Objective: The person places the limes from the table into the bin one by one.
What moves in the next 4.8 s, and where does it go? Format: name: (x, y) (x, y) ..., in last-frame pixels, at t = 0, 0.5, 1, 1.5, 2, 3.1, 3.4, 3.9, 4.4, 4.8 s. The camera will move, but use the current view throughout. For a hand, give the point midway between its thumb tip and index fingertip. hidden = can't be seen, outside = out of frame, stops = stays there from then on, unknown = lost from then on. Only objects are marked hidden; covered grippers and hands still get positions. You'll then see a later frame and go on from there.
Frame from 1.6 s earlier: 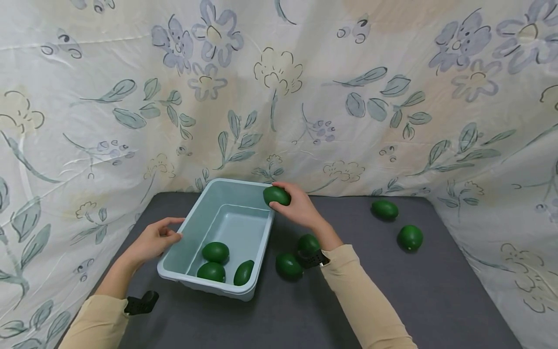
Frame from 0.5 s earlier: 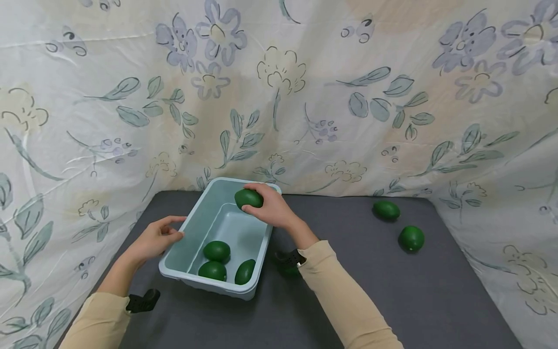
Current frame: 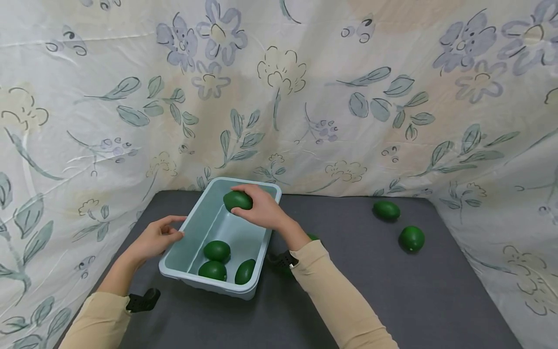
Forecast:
green lime: (238, 202) (235, 224) stops
green lime: (314, 238) (314, 238) (314, 238) (314, 238) (314, 238) (313, 245) (312, 244) (311, 244) (310, 232) (308, 223)
right hand: (233, 200) (240, 198) (259, 201) (283, 211) (298, 225) (307, 242) unknown

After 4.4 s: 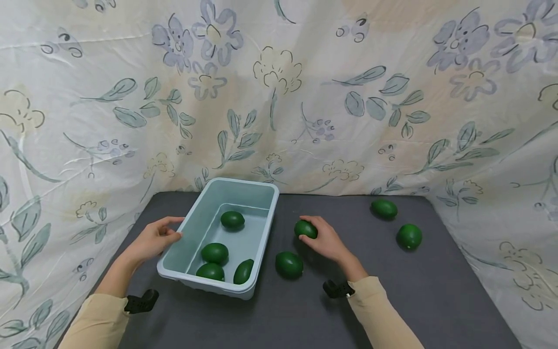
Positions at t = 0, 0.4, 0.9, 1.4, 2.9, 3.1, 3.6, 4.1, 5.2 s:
green lime: (306, 230) (304, 220) (300, 210) (290, 201) (248, 200) (244, 201) (232, 204) (228, 214) (243, 235)
right hand: (302, 228) (299, 218) (295, 208) (285, 199) (242, 199) (237, 200) (226, 202) (219, 204) (256, 206)

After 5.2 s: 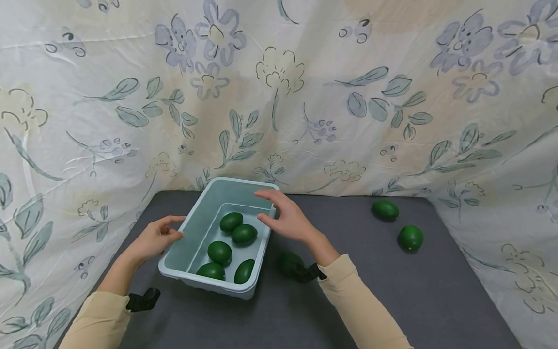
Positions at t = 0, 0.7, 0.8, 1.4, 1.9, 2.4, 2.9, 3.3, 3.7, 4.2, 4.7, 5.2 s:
green lime: (290, 265) (290, 265) (290, 265) (290, 265) (289, 262) (288, 263) (292, 255) (293, 247) (294, 239) (297, 229) (296, 218) (294, 206)
right hand: (258, 206) (280, 233) (281, 236) (284, 252) (284, 259) (283, 261) (287, 253) (288, 246) (288, 237) (292, 228) (291, 216) (289, 204)

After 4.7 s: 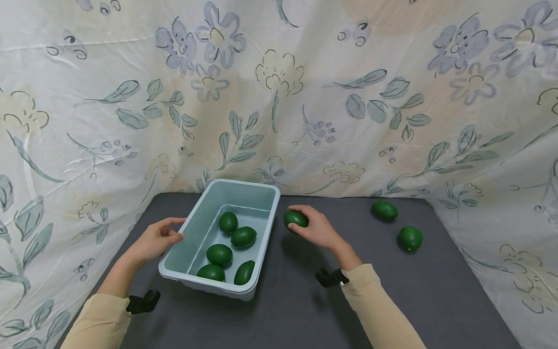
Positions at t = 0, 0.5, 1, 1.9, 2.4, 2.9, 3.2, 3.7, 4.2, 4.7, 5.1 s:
green lime: (296, 219) (294, 207) (283, 199) (264, 195) (258, 193) (257, 199) (262, 222) stops
right hand: (291, 217) (288, 205) (278, 197) (258, 193) (252, 191) (253, 189) (258, 189) (275, 194) (305, 202) (342, 207) (372, 211)

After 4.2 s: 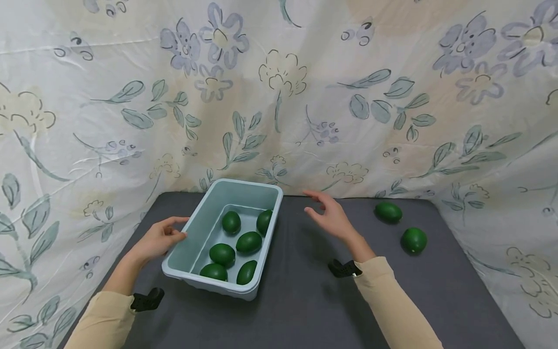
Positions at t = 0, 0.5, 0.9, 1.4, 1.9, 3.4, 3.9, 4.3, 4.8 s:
green lime: (413, 240) (413, 240) (413, 240) (413, 240) (413, 240) (403, 230) (385, 228) (369, 225) (353, 215)
right hand: (307, 202) (345, 207) (375, 212) (408, 216) (417, 225) (401, 225) (382, 223) (365, 221) (348, 212)

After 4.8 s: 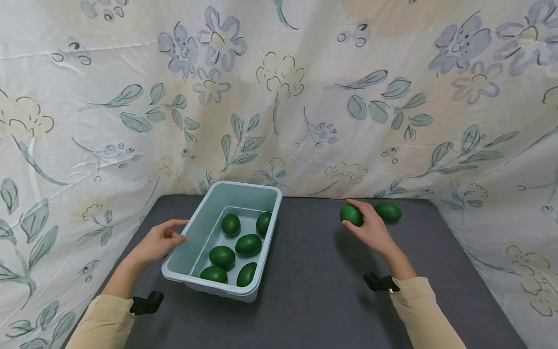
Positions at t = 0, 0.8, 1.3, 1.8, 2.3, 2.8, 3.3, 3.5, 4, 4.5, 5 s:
green lime: (351, 215) (319, 204) (294, 202) (274, 202) (255, 205) (237, 207) (224, 210) (225, 212) (234, 236) stops
right hand: (347, 212) (314, 203) (289, 202) (268, 201) (247, 204) (230, 206) (217, 210) (217, 208) (232, 203) (271, 200) (318, 198)

